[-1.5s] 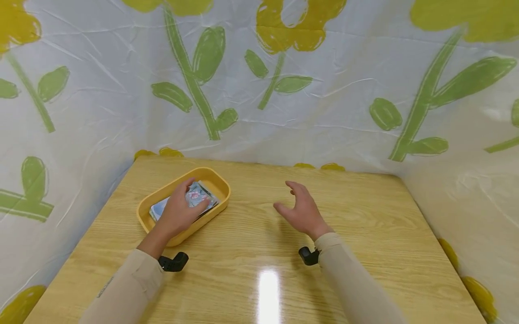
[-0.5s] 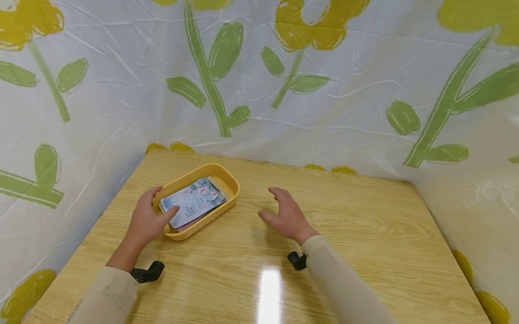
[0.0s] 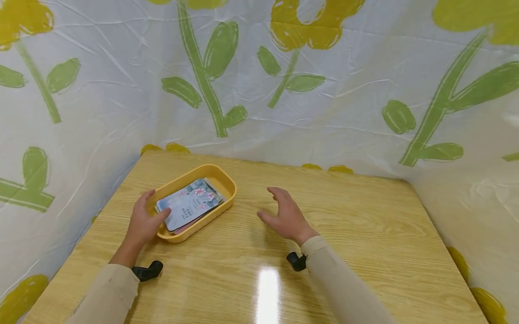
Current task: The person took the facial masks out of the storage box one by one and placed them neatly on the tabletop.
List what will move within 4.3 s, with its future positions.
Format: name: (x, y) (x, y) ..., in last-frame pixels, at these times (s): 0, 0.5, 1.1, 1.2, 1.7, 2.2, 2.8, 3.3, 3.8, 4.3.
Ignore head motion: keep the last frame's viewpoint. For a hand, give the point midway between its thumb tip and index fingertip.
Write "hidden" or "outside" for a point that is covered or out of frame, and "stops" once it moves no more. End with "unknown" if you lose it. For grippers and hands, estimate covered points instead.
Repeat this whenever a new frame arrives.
yellow plastic storage box: (192, 202) (195, 203) (201, 206) (202, 206) (212, 211) stops
blue facial mask packet: (189, 203) (192, 205) (199, 207) (199, 207) (209, 211) (212, 212) (210, 213) stops
left hand: (169, 199) (170, 202) (175, 204) (176, 205) (185, 208) (189, 209) (188, 209) (188, 208) (192, 215) (189, 220)
right hand: (271, 201) (273, 200) (271, 200) (270, 201) (259, 205) (245, 208) (235, 212) (224, 217) (222, 218) (226, 213)

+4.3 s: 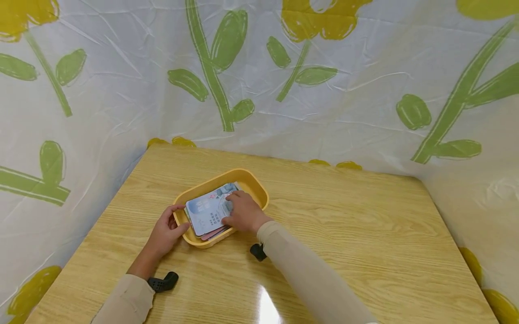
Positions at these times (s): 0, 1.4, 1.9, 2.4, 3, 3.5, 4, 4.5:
blue facial mask packet: (215, 210) (211, 212) (211, 211) (209, 210) (210, 209) (218, 203) (241, 189) (270, 170)
right hand: (233, 209) (234, 202) (231, 201) (223, 207) (224, 207) (236, 203) (259, 192) (288, 175)

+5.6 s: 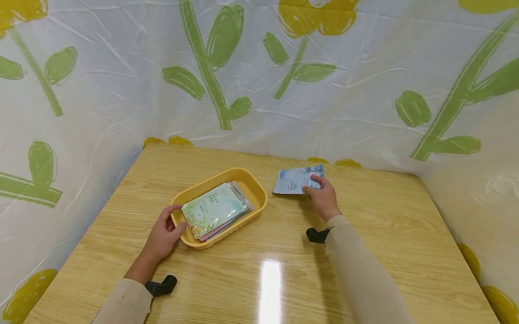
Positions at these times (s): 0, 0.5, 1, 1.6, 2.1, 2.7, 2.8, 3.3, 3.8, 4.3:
right hand: (316, 181) (315, 189) (313, 185) (317, 180) (319, 180) (318, 176) (314, 175) (300, 174) (268, 181) (246, 195)

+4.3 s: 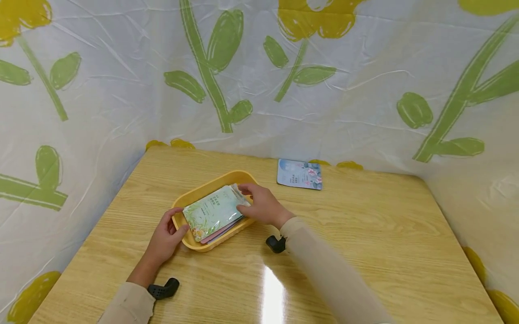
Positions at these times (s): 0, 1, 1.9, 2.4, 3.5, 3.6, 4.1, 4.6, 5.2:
green facial mask packet: (214, 212) (214, 212) (214, 213) (215, 213) (222, 208) (223, 207) (227, 204) (244, 193) (278, 176)
right hand: (246, 197) (241, 206) (243, 204) (247, 204) (243, 203) (244, 202) (249, 198) (266, 189) (302, 177)

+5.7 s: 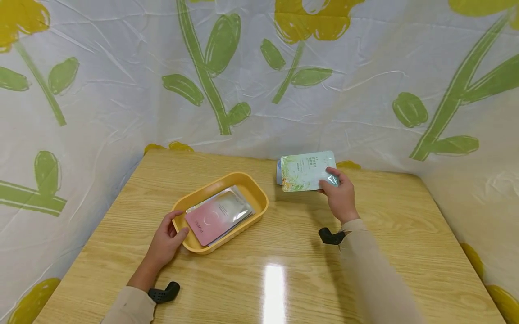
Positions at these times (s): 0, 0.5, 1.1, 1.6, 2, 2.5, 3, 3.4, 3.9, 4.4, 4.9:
green facial mask packet: (309, 171) (329, 174) (346, 181) (348, 184) (345, 182) stops
right hand: (332, 175) (354, 178) (371, 184) (372, 187) (368, 188) (367, 187) (367, 186) (367, 186) (372, 189) (370, 181) (355, 176)

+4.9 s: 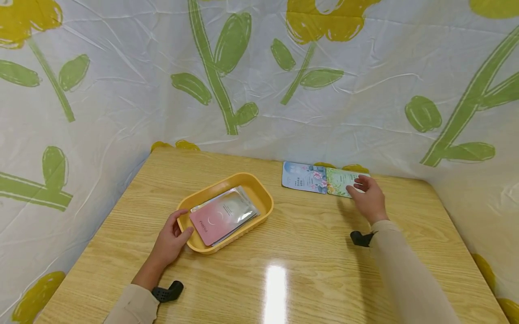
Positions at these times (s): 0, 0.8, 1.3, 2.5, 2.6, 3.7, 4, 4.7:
right hand: (363, 180) (323, 179) (309, 183) (273, 193) (269, 194) (249, 199) (249, 201) (248, 204)

